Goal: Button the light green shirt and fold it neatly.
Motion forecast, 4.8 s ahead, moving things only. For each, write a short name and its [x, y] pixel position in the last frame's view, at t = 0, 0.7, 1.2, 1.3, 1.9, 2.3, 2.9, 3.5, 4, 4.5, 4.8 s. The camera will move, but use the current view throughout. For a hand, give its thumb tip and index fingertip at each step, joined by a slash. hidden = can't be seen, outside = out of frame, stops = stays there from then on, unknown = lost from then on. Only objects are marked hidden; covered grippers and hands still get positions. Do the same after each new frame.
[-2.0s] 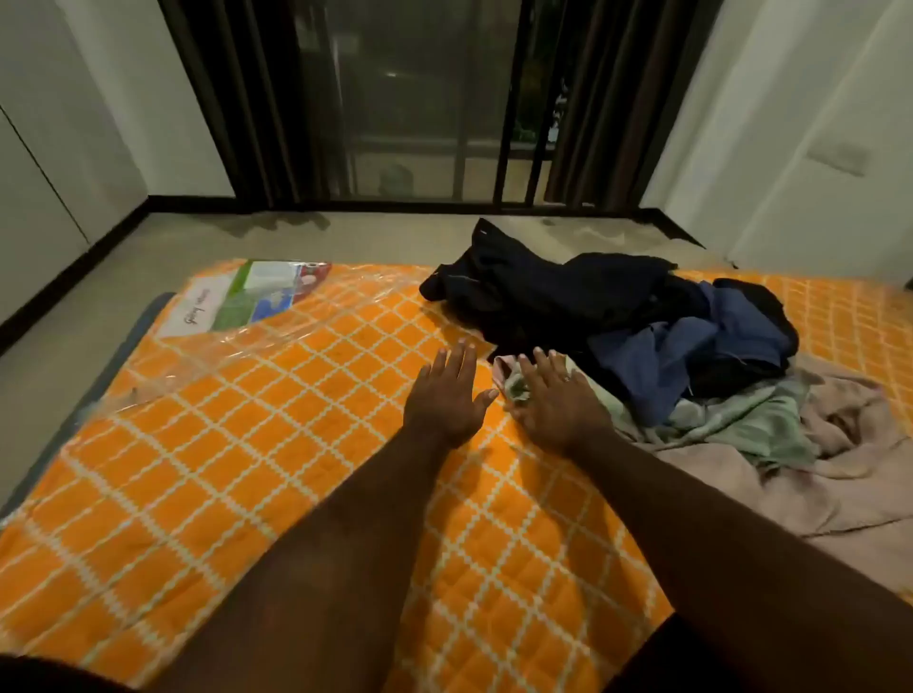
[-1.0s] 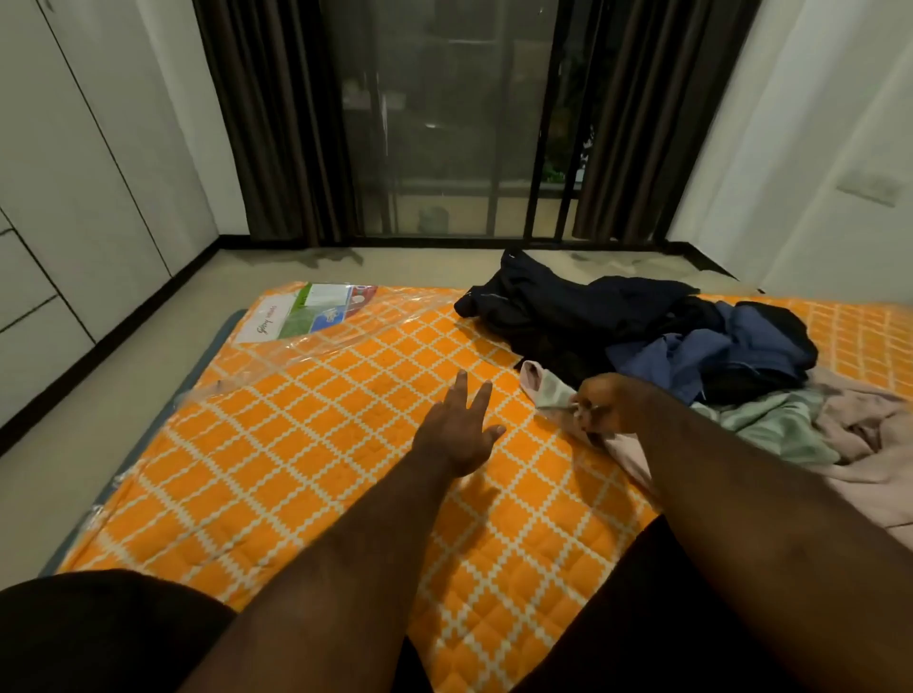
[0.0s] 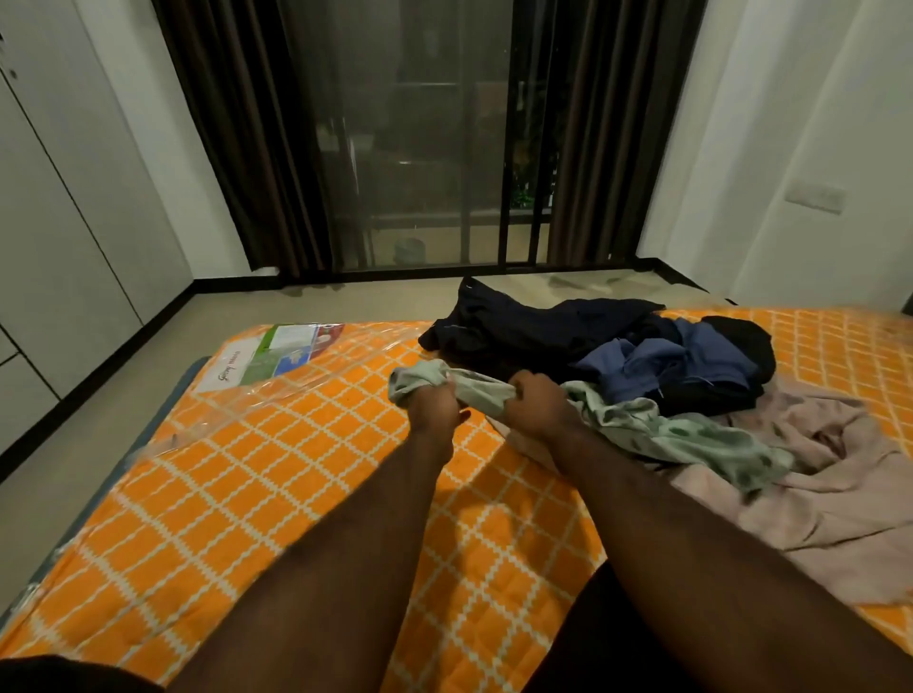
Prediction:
light green patterned shirt: [628, 423] [459, 421] [383, 418] [368, 433] [337, 453] [369, 475] [346, 498] [350, 498] [355, 499] [358, 505] [355, 509]
left hand: [453, 376]/[454, 384] [343, 364]/[309, 388] [387, 391]/[394, 382] [364, 374]/[380, 379] [217, 367]/[285, 370] [323, 498]/[305, 455] [321, 450]/[320, 443] [290, 475]/[300, 460] [353, 459]/[358, 442] [349, 437]/[331, 407] [332, 441]/[314, 432]
right hand: [504, 402]/[510, 392] [495, 398]/[495, 405] [364, 355]/[356, 368] [381, 339]/[361, 350] [360, 422]/[351, 426] [447, 428]/[455, 431] [376, 463]/[355, 411] [385, 461]/[390, 430] [378, 402]/[365, 388] [391, 422]/[396, 395] [397, 435]/[406, 412]

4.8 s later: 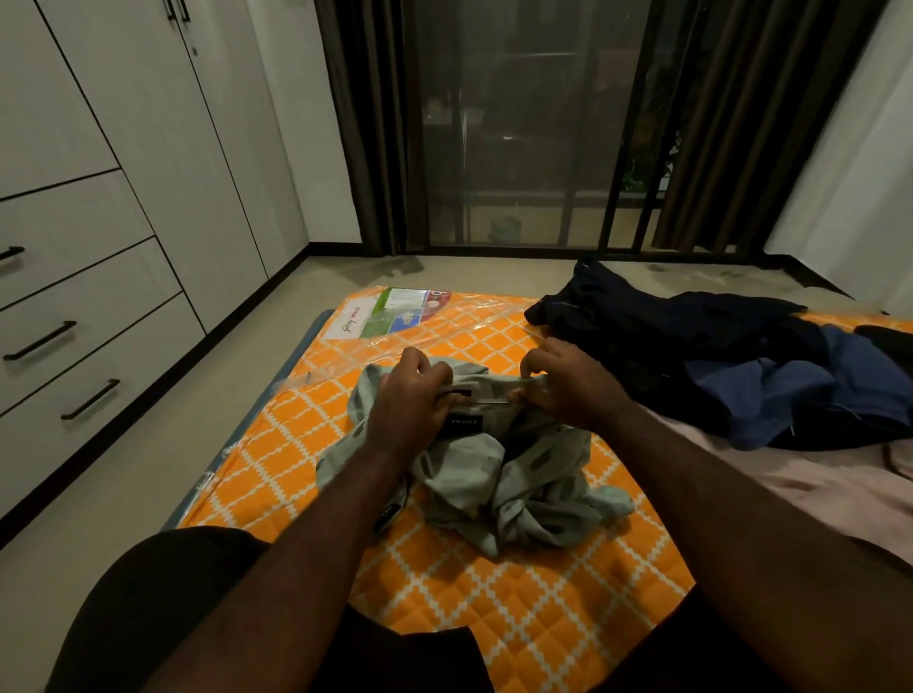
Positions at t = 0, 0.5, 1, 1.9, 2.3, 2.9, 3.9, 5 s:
light green patterned shirt: [479, 457] [478, 447] [480, 437] [488, 441] [482, 447] [468, 453] [470, 455] [463, 456]
left hand: [454, 394]/[439, 383] [412, 373]/[420, 358] [384, 343]/[383, 351] [429, 375]/[435, 348] [443, 392]/[456, 343] [456, 380]/[446, 342] [450, 376]/[442, 376] [467, 388]/[466, 380]
right hand: [515, 398]/[525, 377] [541, 356]/[542, 350] [571, 318]/[561, 309] [589, 349]/[584, 338] [525, 375]/[530, 356] [468, 396]/[465, 393] [499, 390]/[489, 379] [479, 394]/[492, 365]

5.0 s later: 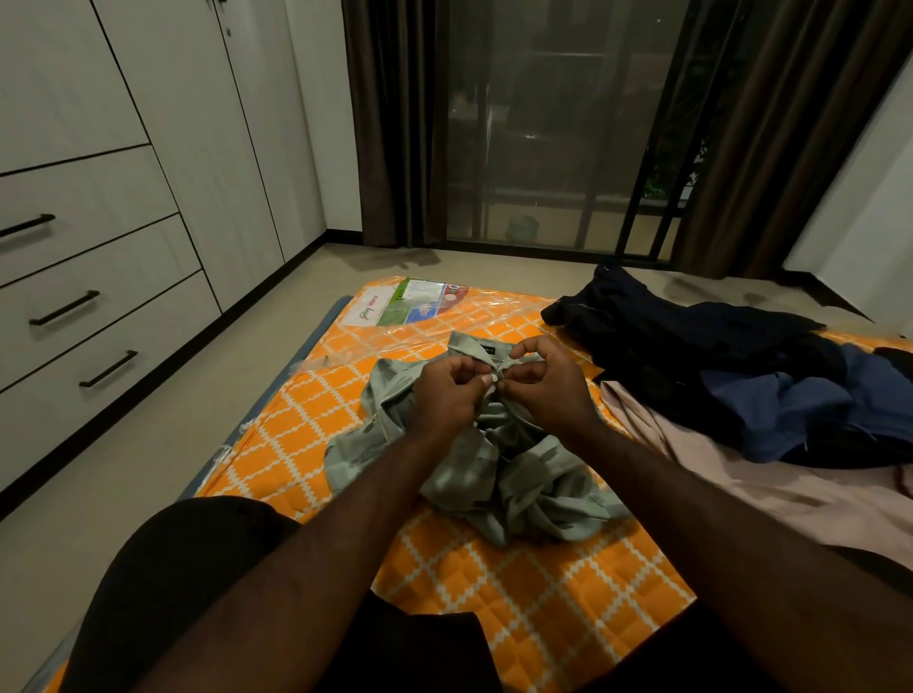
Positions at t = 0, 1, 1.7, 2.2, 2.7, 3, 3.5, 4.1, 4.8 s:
left hand: [486, 381]/[486, 373] [489, 401]/[497, 390] [489, 390]/[497, 382] [491, 375]/[488, 383] [492, 371]/[472, 348] [487, 379]/[475, 354] [480, 376]/[474, 352] [491, 385]/[485, 360] [481, 399]/[490, 393]
right hand: [498, 387]/[513, 360] [501, 403]/[519, 370] [498, 396]/[515, 363] [501, 381]/[516, 366] [496, 381]/[502, 374] [492, 384]/[504, 369] [495, 390]/[507, 363] [512, 383]/[517, 369] [506, 405]/[506, 399]

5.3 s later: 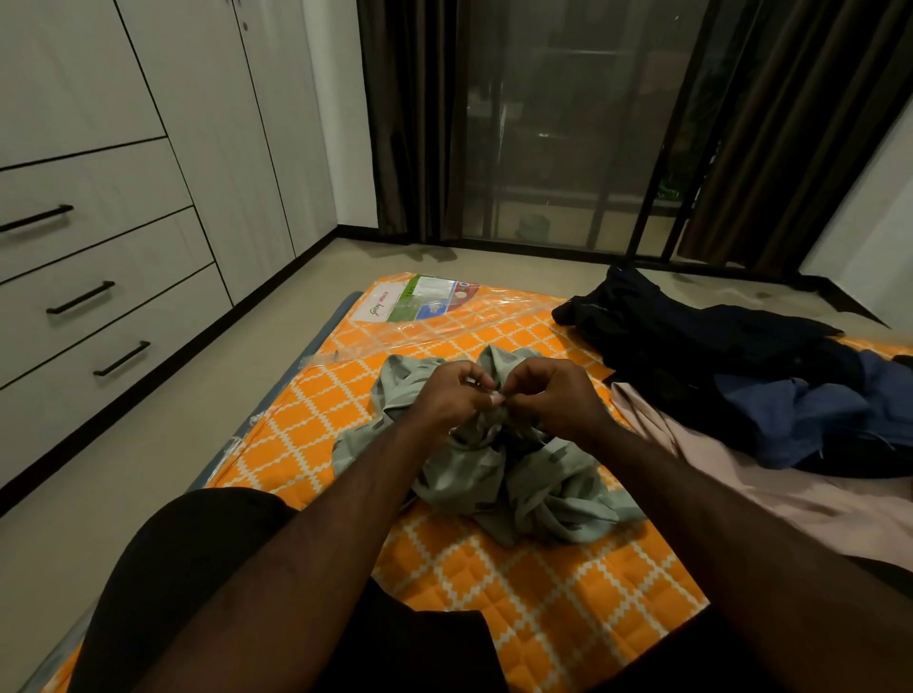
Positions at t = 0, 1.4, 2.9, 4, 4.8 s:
light green patterned shirt: [482, 449] [491, 440] [488, 437] [491, 449] [500, 442]
left hand: [497, 404]/[491, 389] [514, 353]/[514, 358] [508, 348]/[505, 327] [503, 384]/[516, 378] [515, 364]/[514, 365]
right hand: [509, 401]/[508, 392] [524, 356]/[545, 351] [530, 350]/[549, 343] [545, 387]/[542, 394] [539, 368]/[542, 380]

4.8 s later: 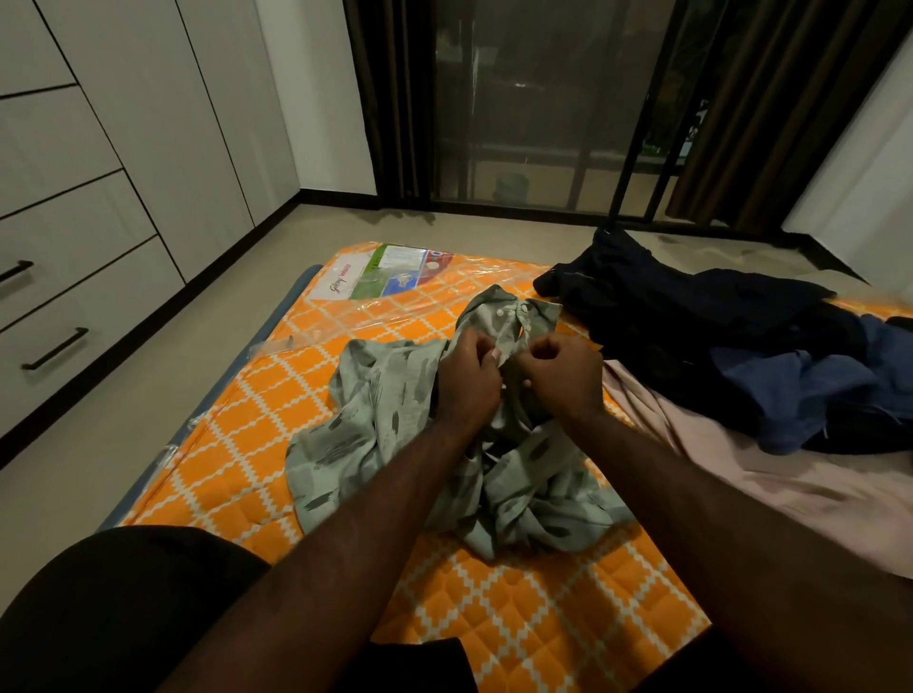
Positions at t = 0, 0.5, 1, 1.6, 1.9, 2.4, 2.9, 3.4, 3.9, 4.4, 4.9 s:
light green patterned shirt: [478, 440] [464, 449] [465, 455] [461, 452] [461, 454] [461, 455] [465, 459] [464, 454] [475, 444] [483, 448] [478, 439]
left hand: [493, 349]/[492, 351] [486, 378]/[484, 366] [489, 387]/[482, 382] [487, 391]/[493, 389] [483, 382]/[484, 361] [476, 374]/[484, 368] [488, 372]/[491, 364] [485, 365]/[482, 350] [485, 405]/[476, 380] [482, 394]/[480, 371] [472, 368]/[468, 366]
right hand: [521, 355]/[525, 366] [497, 375]/[497, 365] [496, 389]/[494, 384] [495, 392]/[502, 381] [488, 385]/[497, 384] [494, 379]/[488, 373] [501, 375]/[494, 367] [497, 376]/[497, 363] [534, 341]/[542, 342] [522, 343]/[527, 336] [507, 404]/[506, 364]

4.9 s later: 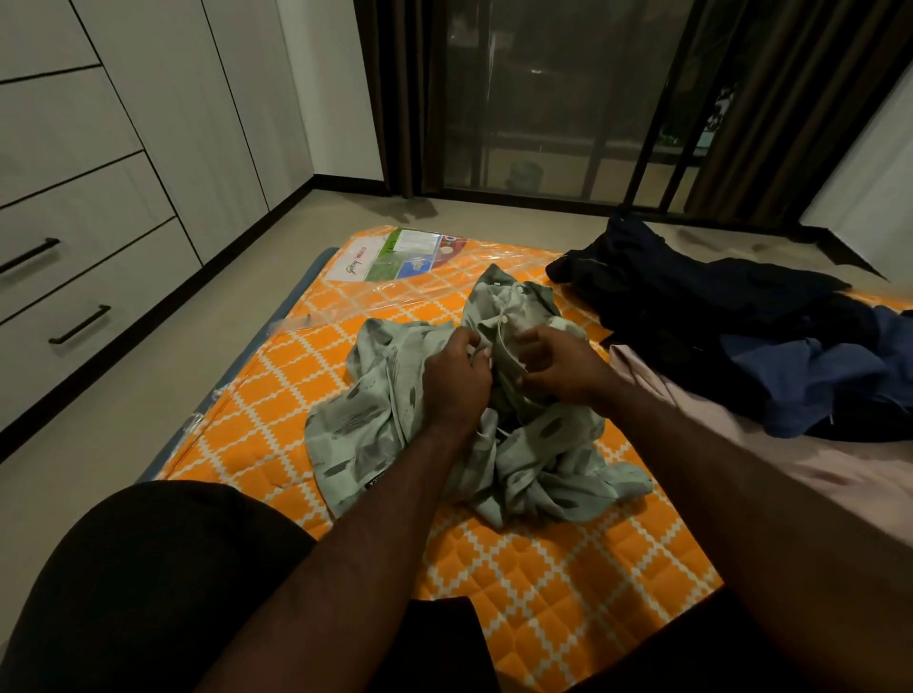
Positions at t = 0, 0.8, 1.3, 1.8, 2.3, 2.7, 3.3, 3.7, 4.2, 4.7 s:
light green patterned shirt: [489, 414] [486, 415] [478, 420] [477, 419] [476, 420] [476, 424] [475, 427] [474, 427] [482, 412] [481, 412]
left hand: [486, 346]/[482, 344] [485, 362]/[500, 356] [508, 372]/[505, 361] [501, 368]/[499, 356] [500, 368]/[491, 359] [495, 366]/[508, 343] [493, 368]/[502, 372] [501, 372]/[505, 367] [464, 396]/[477, 383] [462, 403]/[475, 392]
right hand: [518, 382]/[518, 344] [525, 359]/[534, 351] [517, 368]/[524, 361] [521, 364]/[521, 348] [516, 372]/[516, 353] [510, 375]/[508, 371] [512, 366]/[519, 359] [511, 371]/[521, 365] [572, 377]/[556, 377] [546, 404]/[530, 402]

